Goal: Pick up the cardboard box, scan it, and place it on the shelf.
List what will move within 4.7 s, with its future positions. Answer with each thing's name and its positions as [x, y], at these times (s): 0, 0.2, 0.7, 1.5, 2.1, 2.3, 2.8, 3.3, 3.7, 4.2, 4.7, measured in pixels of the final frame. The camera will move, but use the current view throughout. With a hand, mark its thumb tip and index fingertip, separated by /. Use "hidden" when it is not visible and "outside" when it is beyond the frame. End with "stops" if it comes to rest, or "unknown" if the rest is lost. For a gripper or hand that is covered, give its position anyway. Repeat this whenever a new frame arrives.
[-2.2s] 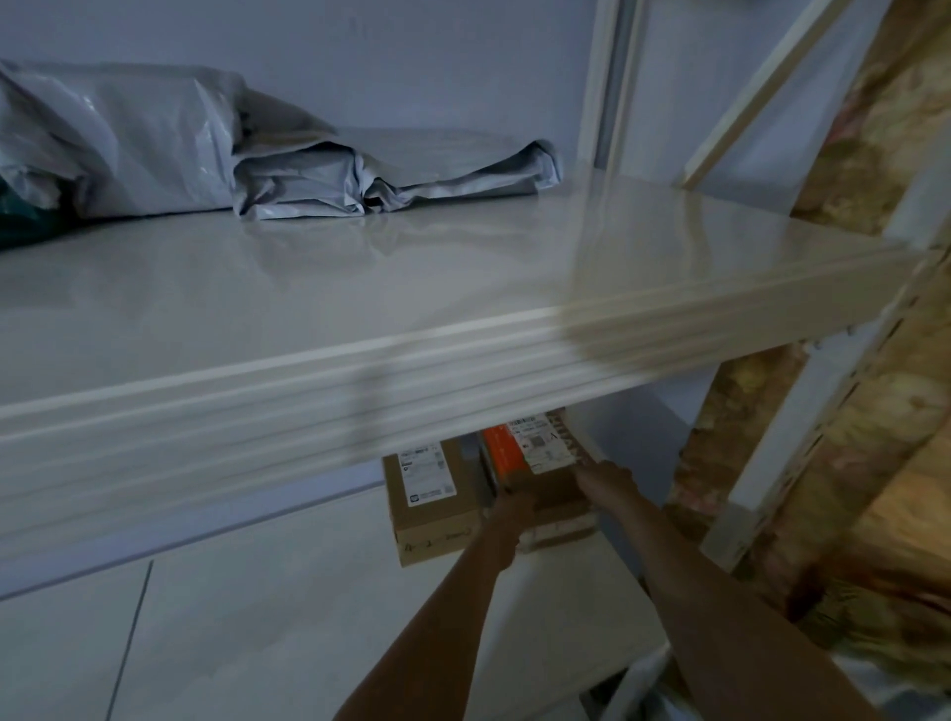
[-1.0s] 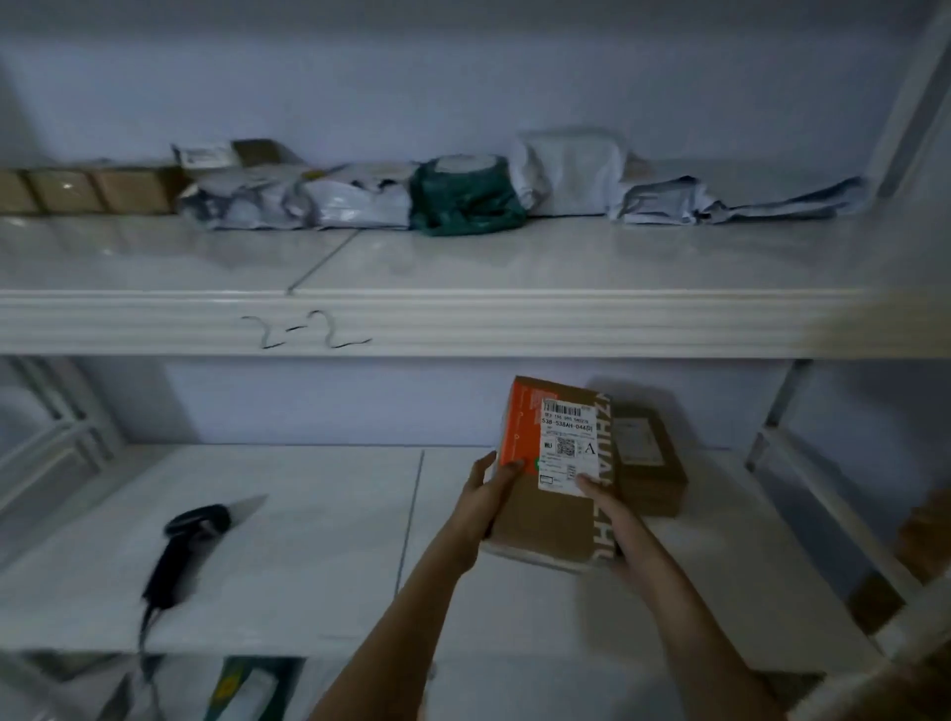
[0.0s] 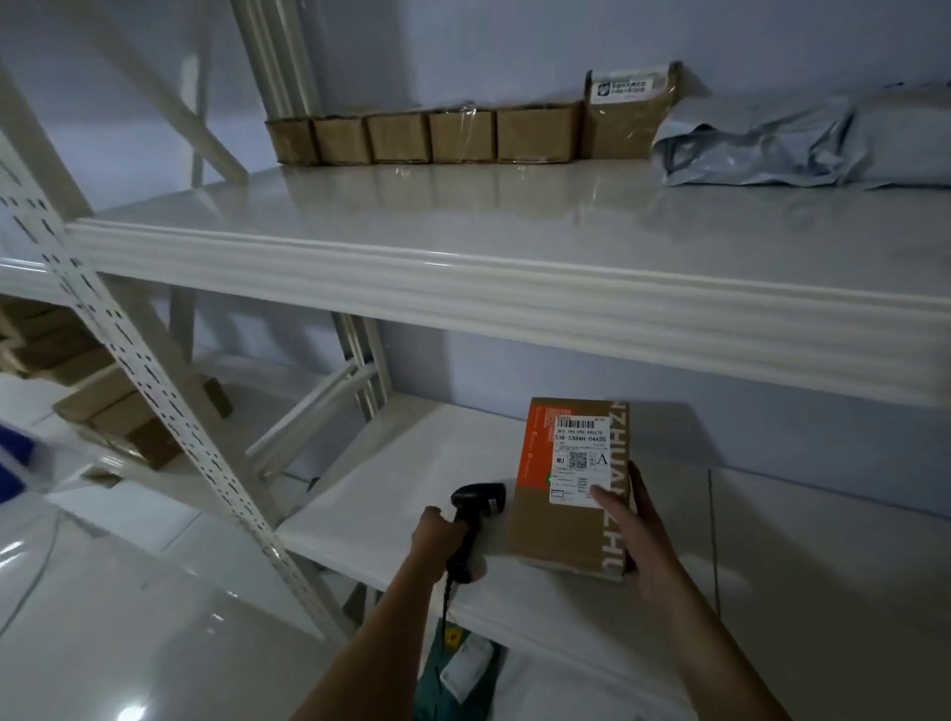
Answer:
cardboard box with orange patch and white lettering: [571, 488] [562, 478] [532, 495] [492, 476] [497, 476] [495, 480] [497, 482] [526, 504] [541, 498] [639, 522] [815, 666]
black handheld barcode scanner: [470, 523] [470, 524] [443, 499] [431, 447] [433, 437] [427, 439] [418, 452] [428, 508] [429, 508] [439, 511] [439, 511]
left hand: [468, 520]/[439, 513] [479, 526]/[452, 526] [443, 514]/[450, 506] [442, 436]/[445, 452] [448, 427]/[445, 447] [446, 430]/[441, 447] [432, 460]/[433, 454] [429, 514]/[422, 520] [425, 507]/[415, 502] [589, 446]/[626, 482] [741, 524]/[800, 591]
right hand: [589, 488]/[603, 458] [579, 480]/[594, 452] [544, 498]/[567, 483] [481, 501]/[568, 457] [483, 502]/[569, 451] [478, 506]/[566, 454] [486, 504]/[567, 460] [544, 510]/[569, 494] [573, 499]/[575, 488] [704, 493]/[667, 495] outside/[882, 627]

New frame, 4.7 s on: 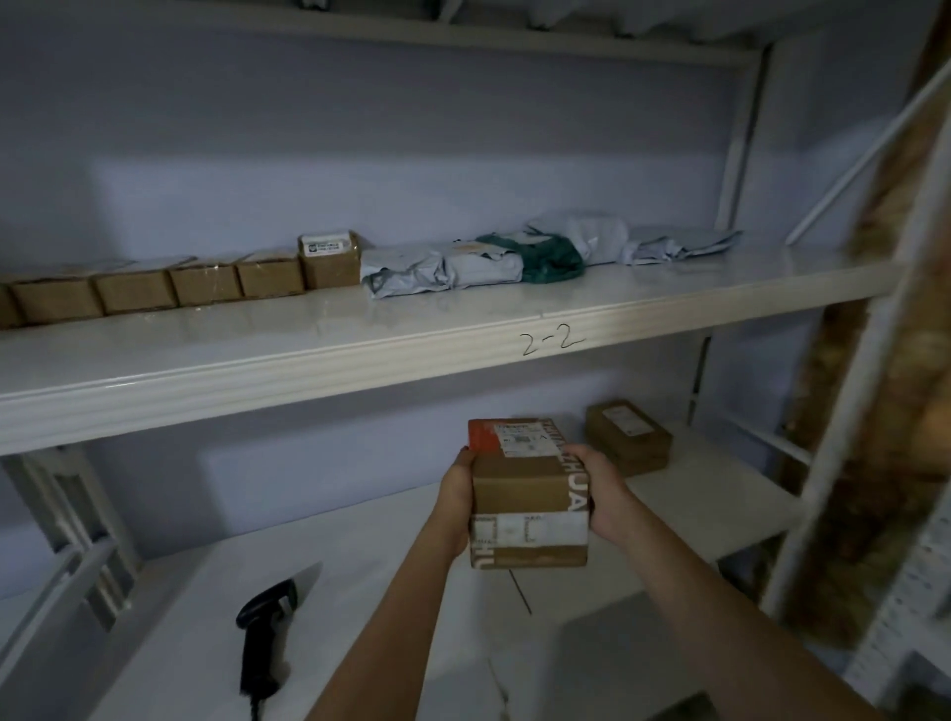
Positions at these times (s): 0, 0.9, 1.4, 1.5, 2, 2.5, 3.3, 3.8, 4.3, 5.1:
cardboard box with orange patch and white lettering: [528, 492] [902, 334] [850, 208] [842, 195] [816, 172] [743, 224] [736, 218] stops
left hand: [478, 447]/[509, 462] [895, 258]/[940, 278] [836, 148]/[815, 171] [862, 120]/[810, 154] [851, 158]/[801, 147] [779, 206]/[763, 202] [777, 186]/[741, 193] [755, 223]/[773, 210] [693, 396]/[710, 392] [639, 432]/[630, 441]
right hand: [561, 452]/[542, 465] outside outside/[933, 163] [930, 136]/[907, 153] [879, 116]/[876, 123] [796, 186]/[797, 197] [794, 171]/[823, 172] [819, 206]/[800, 210] [747, 385]/[733, 384] [675, 425]/[681, 429]

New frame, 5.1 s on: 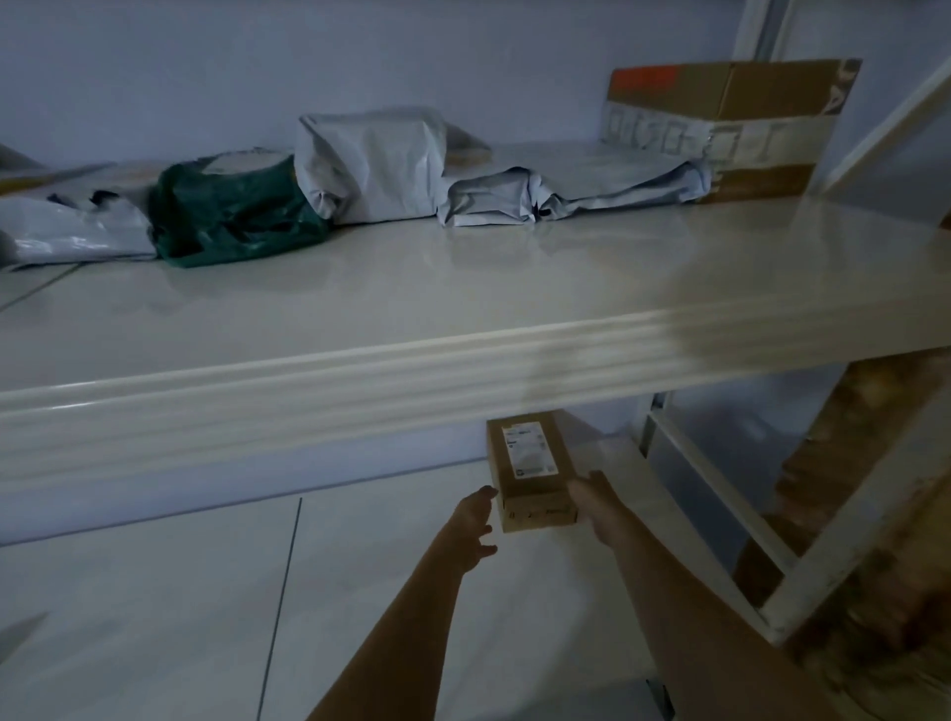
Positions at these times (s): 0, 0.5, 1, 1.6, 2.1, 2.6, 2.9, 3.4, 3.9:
plain cardboard box with white label: [530, 470] [523, 506] [449, 542] [184, 605] [84, 618] [84, 603] [101, 599] [66, 617] [34, 594]
left hand: [498, 492]/[494, 496] [497, 485]/[472, 506] [426, 525]/[416, 551] [19, 697]/[46, 675] outside outside outside outside outside
right hand: [572, 479]/[590, 479] [551, 482]/[563, 501] [450, 531]/[448, 555] [74, 666]/[188, 588] outside/[91, 590] outside/[96, 571] outside/[102, 574] outside/[31, 601] outside

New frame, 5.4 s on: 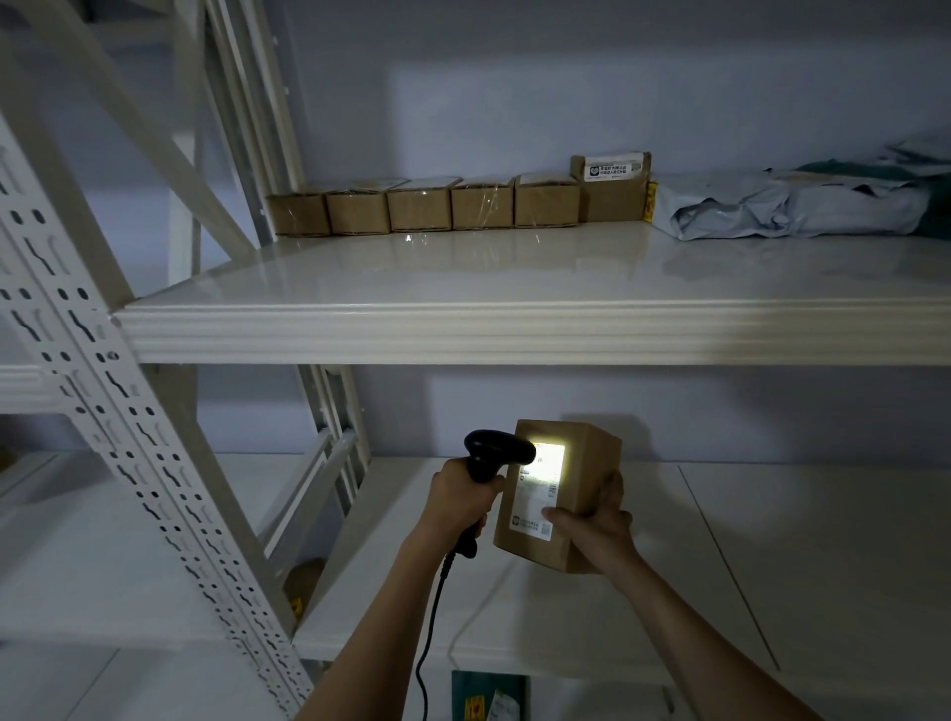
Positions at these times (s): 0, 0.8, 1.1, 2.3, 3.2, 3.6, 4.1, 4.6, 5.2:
plain cardboard box with white label: [557, 494] [552, 498] [552, 496] [553, 499] [585, 531] [619, 533] [713, 532] outside hidden
black handheld barcode scanner: [484, 480] [474, 482] [475, 483] [471, 486] [480, 562] [494, 564] [507, 569] [507, 569] hidden
left hand: [495, 485]/[492, 494] [485, 492]/[481, 495] [486, 492]/[480, 496] [483, 500]/[474, 500] [489, 564]/[480, 576] [498, 576]/[482, 582] [674, 499]/[685, 487] outside outside
right hand: [543, 511]/[616, 466] [540, 513]/[614, 471] [540, 513]/[614, 471] [541, 515]/[613, 472] [583, 535]/[620, 526] [630, 530]/[643, 530] [757, 514]/[724, 515] outside unknown

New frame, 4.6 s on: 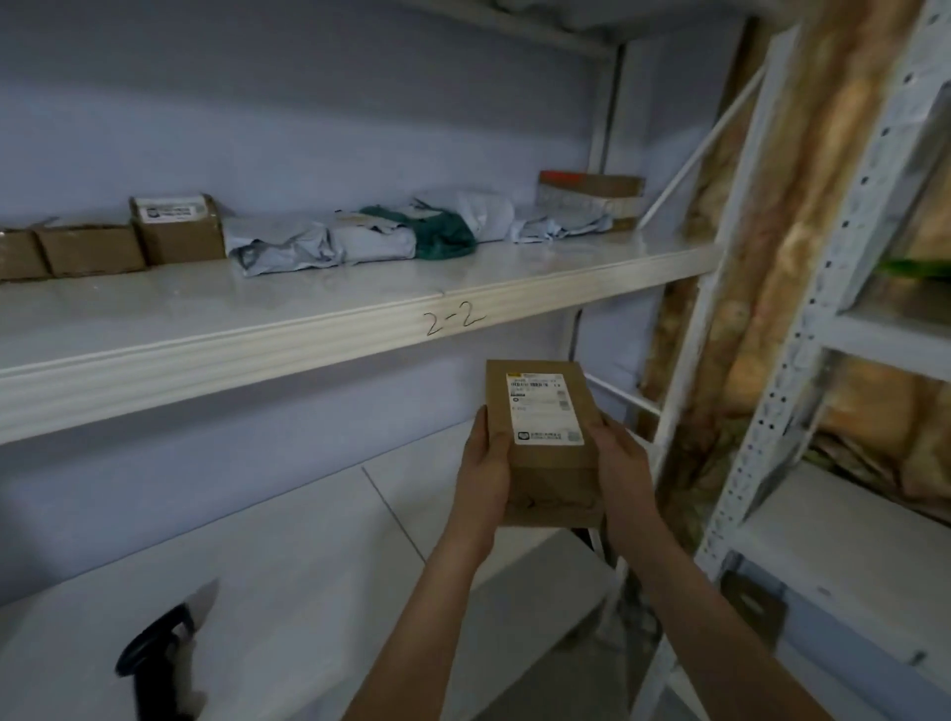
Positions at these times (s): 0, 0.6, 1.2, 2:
plain cardboard box with white label: [544, 442] [747, 266] [659, 167] [620, 149]
left hand: [503, 419]/[509, 395] [711, 249]/[706, 220] [653, 139]/[623, 139] [634, 144]/[615, 137]
right hand: [588, 411]/[571, 407] [798, 254]/[794, 247] [693, 148]/[691, 154] [652, 109]/[641, 130]

